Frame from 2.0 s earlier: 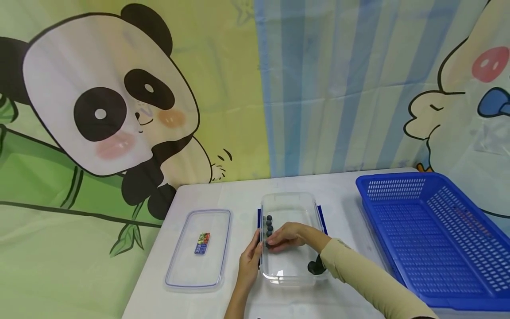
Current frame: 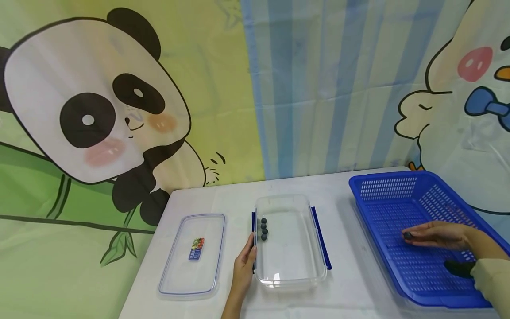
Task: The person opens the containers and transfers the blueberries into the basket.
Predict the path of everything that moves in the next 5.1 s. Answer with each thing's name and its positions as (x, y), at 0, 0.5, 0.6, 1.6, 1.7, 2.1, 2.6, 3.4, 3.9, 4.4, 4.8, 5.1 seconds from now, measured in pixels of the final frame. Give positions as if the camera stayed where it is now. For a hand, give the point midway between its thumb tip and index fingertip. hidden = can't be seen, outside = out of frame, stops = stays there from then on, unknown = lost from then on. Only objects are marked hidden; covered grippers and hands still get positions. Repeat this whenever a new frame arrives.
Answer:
blueberry: (408, 236) (390, 241) stops
blueberry: (264, 237) (264, 237) (264, 237) (264, 237) (264, 237) (264, 237) (264, 237) (262, 238) (262, 237) (268, 229) (318, 214) (368, 214)
right hand: (411, 234) (418, 229) (416, 226) (283, 212) (274, 219) (264, 232) (262, 234) (261, 237) (259, 236) (266, 226) (318, 212) (369, 213)

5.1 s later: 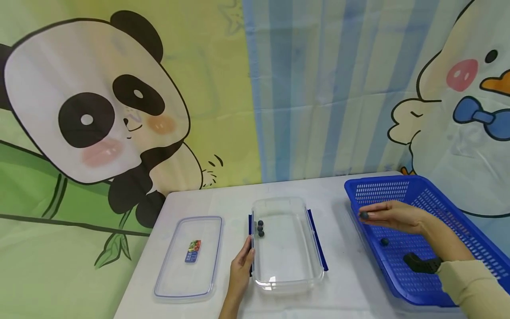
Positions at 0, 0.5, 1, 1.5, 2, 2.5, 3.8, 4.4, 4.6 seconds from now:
blueberry: (364, 215) (403, 232) (404, 236) (405, 237) (388, 239) stops
blueberry: (261, 234) (261, 234) (261, 234) (261, 234) (261, 234) (261, 234) (261, 234) (260, 233) (263, 223)
right hand: (365, 214) (407, 229) (409, 234) (410, 235) (402, 214) (307, 196) (261, 234) (258, 232) (263, 221)

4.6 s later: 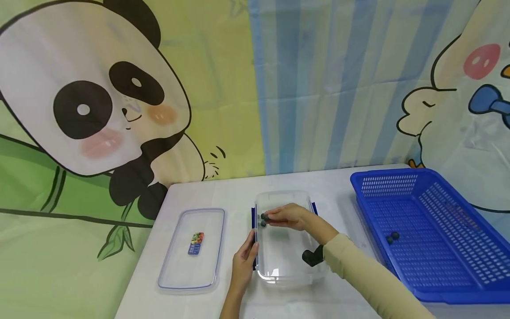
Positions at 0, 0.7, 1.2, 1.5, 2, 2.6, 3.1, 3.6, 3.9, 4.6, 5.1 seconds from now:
blueberry: (266, 218) (388, 199) (418, 228) (405, 234) stops
blueberry: (263, 224) (263, 224) (263, 224) (263, 224) (263, 224) (263, 224) (263, 224) (263, 224) (263, 224) (264, 223) (280, 208)
right hand: (267, 216) (391, 198) (421, 227) (419, 225) (388, 200) (279, 207) (266, 219) (265, 219) (264, 221) (261, 222) (279, 206)

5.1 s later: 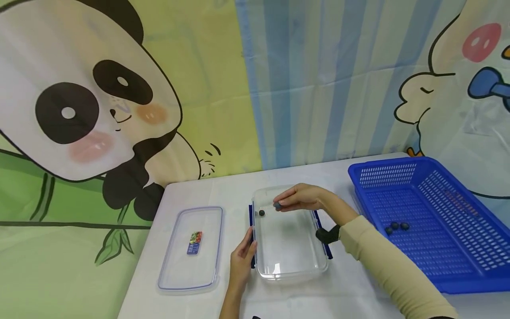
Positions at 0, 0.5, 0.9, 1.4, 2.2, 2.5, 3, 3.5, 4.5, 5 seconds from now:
blueberry: (277, 206) (361, 191) (402, 201) (409, 212) (406, 219) (381, 212) hidden hidden hidden hidden
right hand: (276, 203) (360, 190) (404, 200) (411, 211) (414, 216) (414, 213) (383, 187) (281, 200) (262, 209) (261, 213)

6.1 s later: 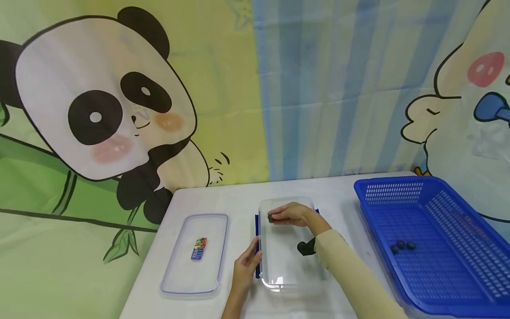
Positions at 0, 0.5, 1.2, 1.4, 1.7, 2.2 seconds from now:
blueberry: (271, 218) (316, 199) (399, 211) (408, 219) (412, 231) (410, 234)
right hand: (269, 216) (315, 198) (401, 210) (409, 219) (412, 228) (411, 232)

